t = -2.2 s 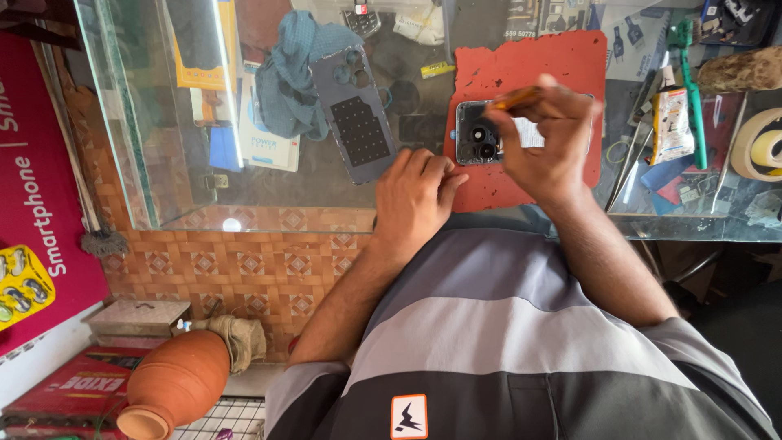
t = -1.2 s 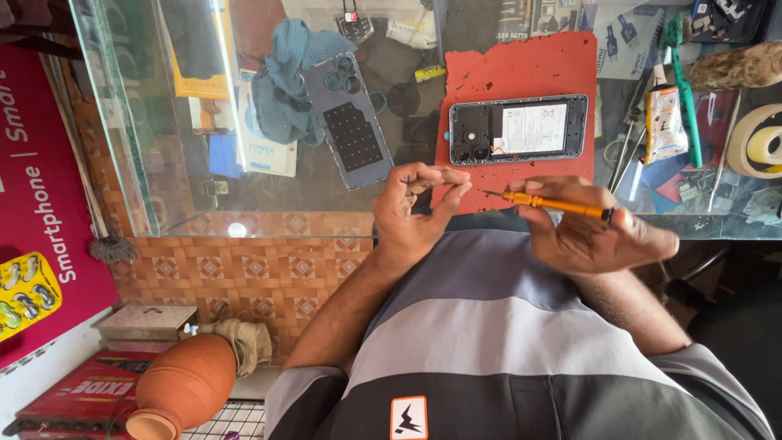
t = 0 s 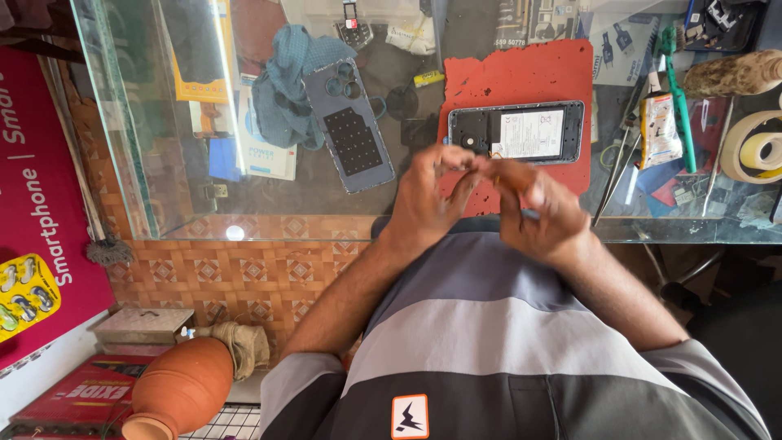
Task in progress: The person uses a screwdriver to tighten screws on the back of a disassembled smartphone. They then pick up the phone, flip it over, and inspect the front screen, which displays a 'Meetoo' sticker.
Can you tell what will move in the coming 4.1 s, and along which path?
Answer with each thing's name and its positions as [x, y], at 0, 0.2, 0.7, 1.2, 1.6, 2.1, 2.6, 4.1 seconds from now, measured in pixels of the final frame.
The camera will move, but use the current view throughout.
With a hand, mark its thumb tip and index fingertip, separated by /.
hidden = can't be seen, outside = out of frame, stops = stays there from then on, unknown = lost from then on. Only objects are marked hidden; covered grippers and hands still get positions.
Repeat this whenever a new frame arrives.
orange precision screwdriver: [511, 178] [520, 111] [483, 106] [467, 106] [461, 102] [454, 109] [453, 110] [532, 206]
left hand: [482, 174]/[453, 151] [479, 130]/[466, 94] [431, 138]/[435, 96] [454, 156]/[422, 102] [468, 172]/[417, 103] [460, 172]/[424, 104] [456, 171]/[416, 111] [472, 198]/[442, 178]
right hand: [501, 180]/[528, 180] [515, 116]/[547, 105] [481, 116]/[505, 93] [454, 117]/[486, 96] [454, 106]/[474, 73] [446, 110]/[461, 88] [451, 129]/[472, 109] [515, 202]/[582, 217]

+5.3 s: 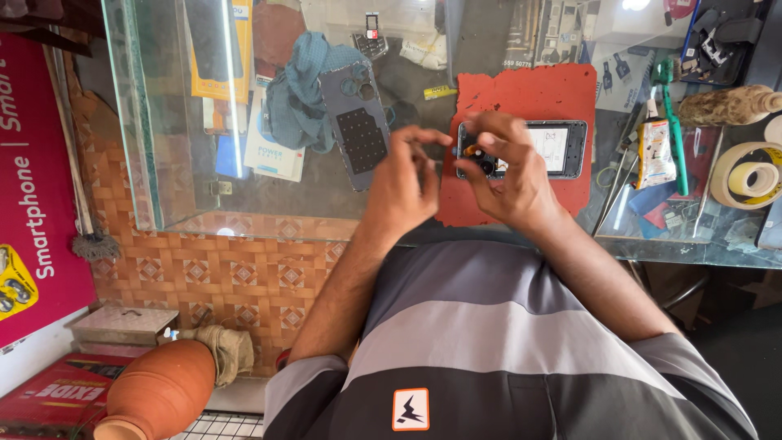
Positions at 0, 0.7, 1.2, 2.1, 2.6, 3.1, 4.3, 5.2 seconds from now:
orange precision screwdriver: [473, 149] [479, 150] [475, 151] [542, 142] [530, 194] [509, 188] [477, 164] [482, 167]
left hand: [431, 163]/[421, 135] [346, 141]/[342, 136] [348, 137]/[344, 131] [396, 151]/[384, 142] [465, 189]/[440, 166] [467, 183]/[443, 162] [482, 175]/[453, 116] [469, 175]/[454, 121]
right hand: [468, 159]/[484, 141] [457, 161]/[488, 137] [466, 151]/[485, 137] [525, 152]/[582, 138] [516, 197]/[582, 193] [496, 190]/[530, 183] [466, 176]/[494, 154] [460, 171]/[498, 154]

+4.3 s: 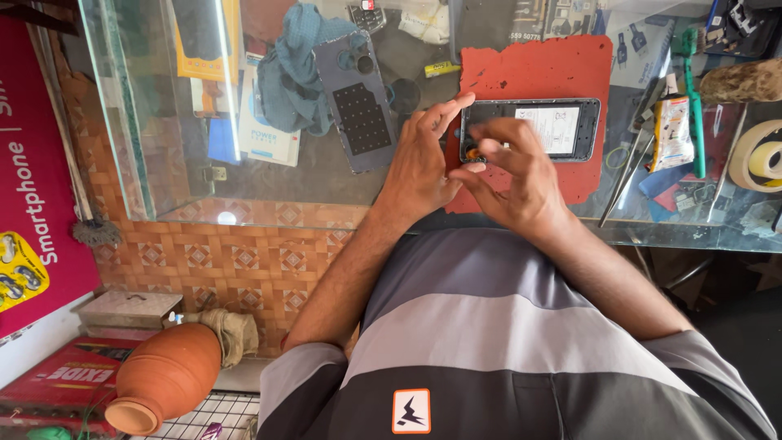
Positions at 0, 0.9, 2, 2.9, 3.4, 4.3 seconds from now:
orange precision screwdriver: [477, 154] [482, 157] [494, 160] [588, 221] [625, 150] [618, 137]
left hand: [484, 163]/[450, 101] [470, 163]/[453, 106] [380, 129]/[376, 126] [520, 199]/[507, 177] [567, 160]/[581, 117] [546, 147]/[560, 107]
right hand: [465, 166]/[494, 144] [459, 161]/[498, 144] [477, 166]/[520, 154] [557, 211]/[636, 233] [608, 156]/[664, 155] [600, 142]/[652, 138]

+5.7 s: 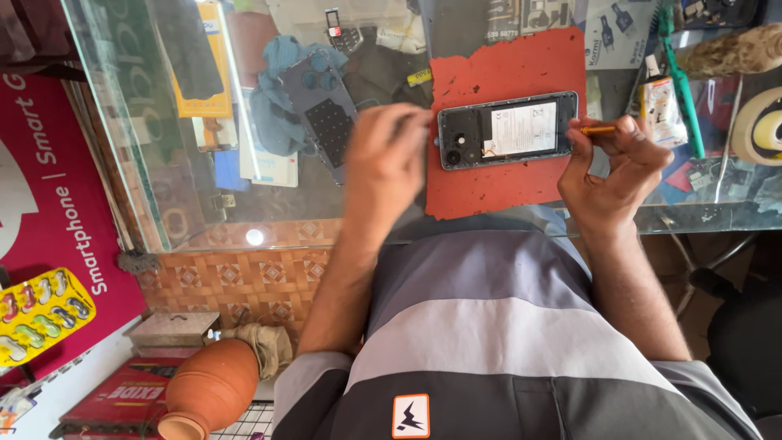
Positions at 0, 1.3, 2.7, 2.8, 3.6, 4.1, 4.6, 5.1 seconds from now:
orange precision screwdriver: [596, 130] [606, 210] [606, 97] [605, 96] [615, 93] [600, 85] [599, 89] [591, 79]
left hand: [422, 137]/[428, 115] [521, 180]/[505, 152] [539, 121]/[557, 75] [539, 121]/[556, 74] [537, 157]/[536, 104] [535, 174]/[535, 120] [539, 174]/[533, 127] [545, 164]/[546, 112]
right hand: [575, 130]/[625, 129] [581, 197]/[661, 224] [595, 107]/[644, 94] [594, 107]/[641, 91] [585, 92]/[644, 75] [576, 89]/[624, 69] [586, 98]/[621, 79] [581, 89]/[616, 70]

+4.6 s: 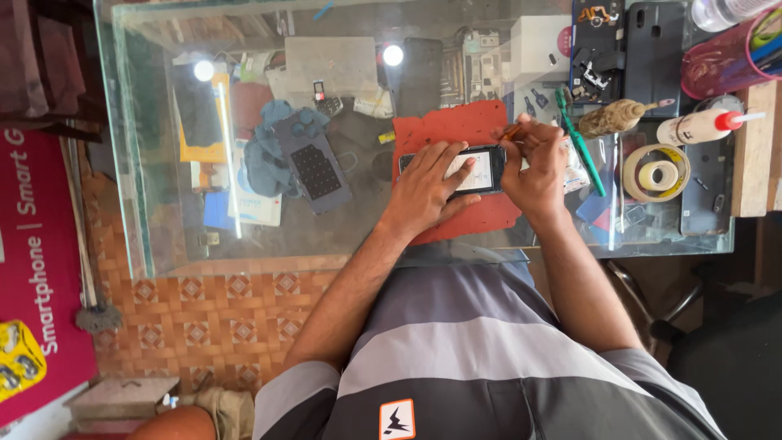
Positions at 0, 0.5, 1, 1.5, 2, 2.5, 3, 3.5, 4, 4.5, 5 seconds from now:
orange precision screwdriver: [513, 131] [507, 125] [565, 138] [550, 157] [548, 172] [550, 174] [528, 210] [506, 194] [491, 190] [502, 138] [504, 145]
left hand: [478, 198]/[469, 161] [483, 191]/[478, 150] [467, 198]/[466, 156] [470, 216]/[466, 161] [293, 173]/[290, 165] [300, 172]/[295, 175] [466, 209]/[442, 189] [461, 197]/[434, 172] [462, 191]/[453, 184] [458, 167]/[466, 129] [465, 166]/[471, 132]
right hand: [506, 139]/[526, 122] [502, 133]/[522, 117] [552, 146]/[602, 135] [540, 167]/[590, 156] [537, 175]/[587, 172] [540, 179]/[592, 175] [515, 210]/[568, 214] [495, 205]/[535, 195] [482, 206]/[489, 189] [505, 149]/[521, 131] [508, 152]/[524, 138]

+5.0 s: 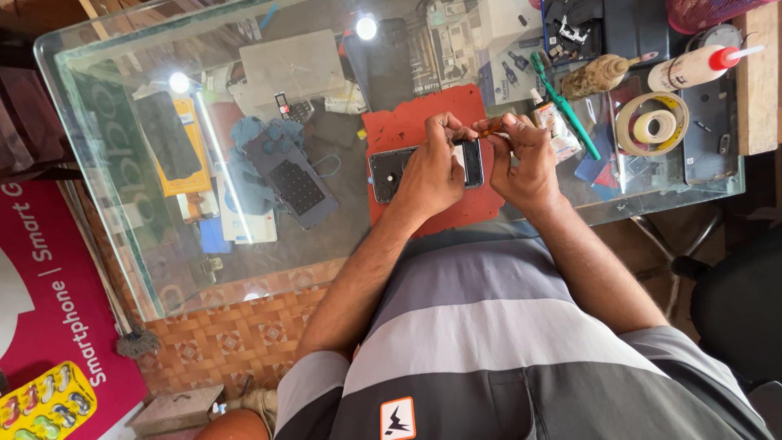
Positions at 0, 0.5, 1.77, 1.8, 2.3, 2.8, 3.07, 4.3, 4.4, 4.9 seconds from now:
orange precision screwdriver: [491, 132] [494, 129] [489, 131] [489, 133] [539, 152] [546, 168] [520, 205] [490, 169] [489, 172] [484, 160]
left hand: [455, 158]/[454, 123] [480, 195]/[464, 146] [462, 183]/[456, 158] [463, 183]/[456, 158] [294, 209]/[287, 207] [349, 201]/[343, 201] [456, 205]/[438, 200] [456, 184]/[463, 160] [455, 185]/[462, 159] [476, 198]/[453, 138]
right hand: [497, 137]/[510, 122] [470, 131]/[496, 110] [476, 136]/[497, 128] [474, 135]/[496, 128] [525, 160]/[568, 147] [525, 177]/[588, 164] [504, 205]/[564, 200] [495, 172]/[510, 160] [487, 172]/[506, 163] [479, 168]/[497, 145]

